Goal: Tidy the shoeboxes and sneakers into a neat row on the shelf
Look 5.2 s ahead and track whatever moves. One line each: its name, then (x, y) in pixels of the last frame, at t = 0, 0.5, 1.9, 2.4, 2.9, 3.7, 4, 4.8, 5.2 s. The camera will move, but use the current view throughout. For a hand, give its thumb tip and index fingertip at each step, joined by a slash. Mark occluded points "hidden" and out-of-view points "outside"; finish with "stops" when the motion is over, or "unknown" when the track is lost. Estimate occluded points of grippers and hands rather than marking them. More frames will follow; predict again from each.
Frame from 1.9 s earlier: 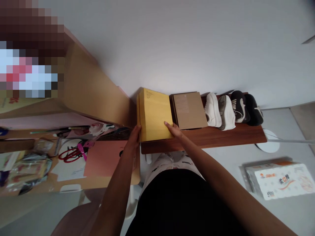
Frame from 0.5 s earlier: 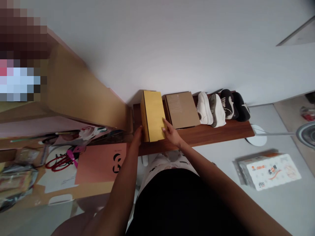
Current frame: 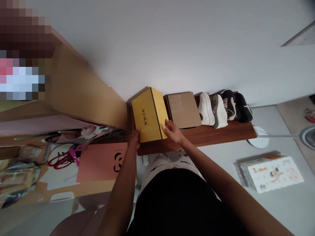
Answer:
brown cardboard shoebox: (184, 110) (184, 110) (182, 110) (184, 110) (183, 112) (190, 111) (186, 111) (181, 111) (181, 110)
left hand: (139, 128)/(141, 128) (139, 125)/(137, 124) (168, 116)/(170, 118) (175, 121)/(168, 117) (181, 124)/(173, 117) unknown
right hand: (162, 127)/(164, 121) (159, 126)/(159, 124) (191, 113)/(194, 109) unknown

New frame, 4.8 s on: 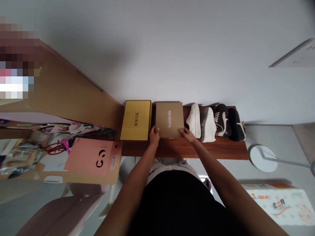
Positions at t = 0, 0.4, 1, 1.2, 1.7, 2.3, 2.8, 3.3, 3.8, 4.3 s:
white sneaker: (208, 124) (208, 124) (207, 124) (207, 124) (208, 122) (206, 118) (204, 118) (205, 121) stops
left hand: (158, 129)/(156, 125) (168, 129)/(163, 122) (195, 138)/(193, 130) (194, 136)/(189, 128) (197, 134)/(195, 130) (196, 131)/(196, 129) (197, 130)/(197, 129) (224, 138)/(220, 131) (229, 136)/(227, 132) (229, 131)/(227, 131)
right hand: (180, 130)/(179, 127) (191, 131)/(191, 128) (212, 139)/(215, 135) (207, 138)/(210, 136) (204, 135)/(208, 136) (202, 134)/(202, 133) (202, 132)/(201, 133) (237, 136)/(238, 137) (235, 138)/(239, 135) (233, 133)/(235, 131)

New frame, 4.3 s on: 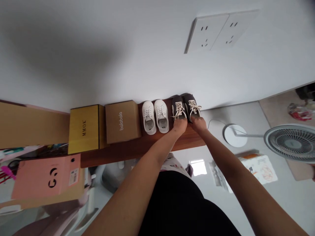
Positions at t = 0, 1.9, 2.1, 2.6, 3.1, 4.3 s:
right hand: (190, 123)/(192, 121) (120, 145)/(131, 140) (123, 148)/(122, 145) (148, 140)/(151, 133) (171, 124)/(169, 127) (200, 120)/(200, 120)

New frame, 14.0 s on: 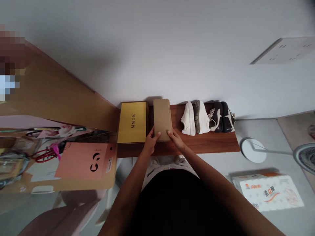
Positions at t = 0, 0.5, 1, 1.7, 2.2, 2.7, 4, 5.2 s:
left hand: (160, 132)/(155, 126) (159, 129)/(155, 127) (159, 130)/(156, 128) (157, 130)/(153, 126) (172, 129)/(168, 124) (190, 134)/(185, 129) (190, 129)/(191, 128) (219, 129)/(218, 127)
right hand: (168, 131)/(167, 127) (179, 131)/(181, 123) (185, 128)/(183, 126) (175, 129)/(176, 127) (198, 129)/(198, 128) (201, 132)/(205, 127) (196, 127)/(194, 127) (226, 131)/(229, 129)

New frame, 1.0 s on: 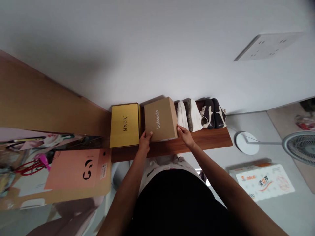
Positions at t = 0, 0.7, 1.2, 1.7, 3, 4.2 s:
left hand: (151, 132)/(149, 129) (150, 132)/(146, 128) (164, 130)/(160, 124) (184, 133)/(179, 128) (183, 128)/(184, 127) (211, 126)/(210, 124)
right hand: (177, 128)/(175, 125) (168, 129)/(169, 127) (190, 127)/(191, 126) (194, 130)/(198, 125) (189, 126)/(187, 126) (218, 127)/(220, 125)

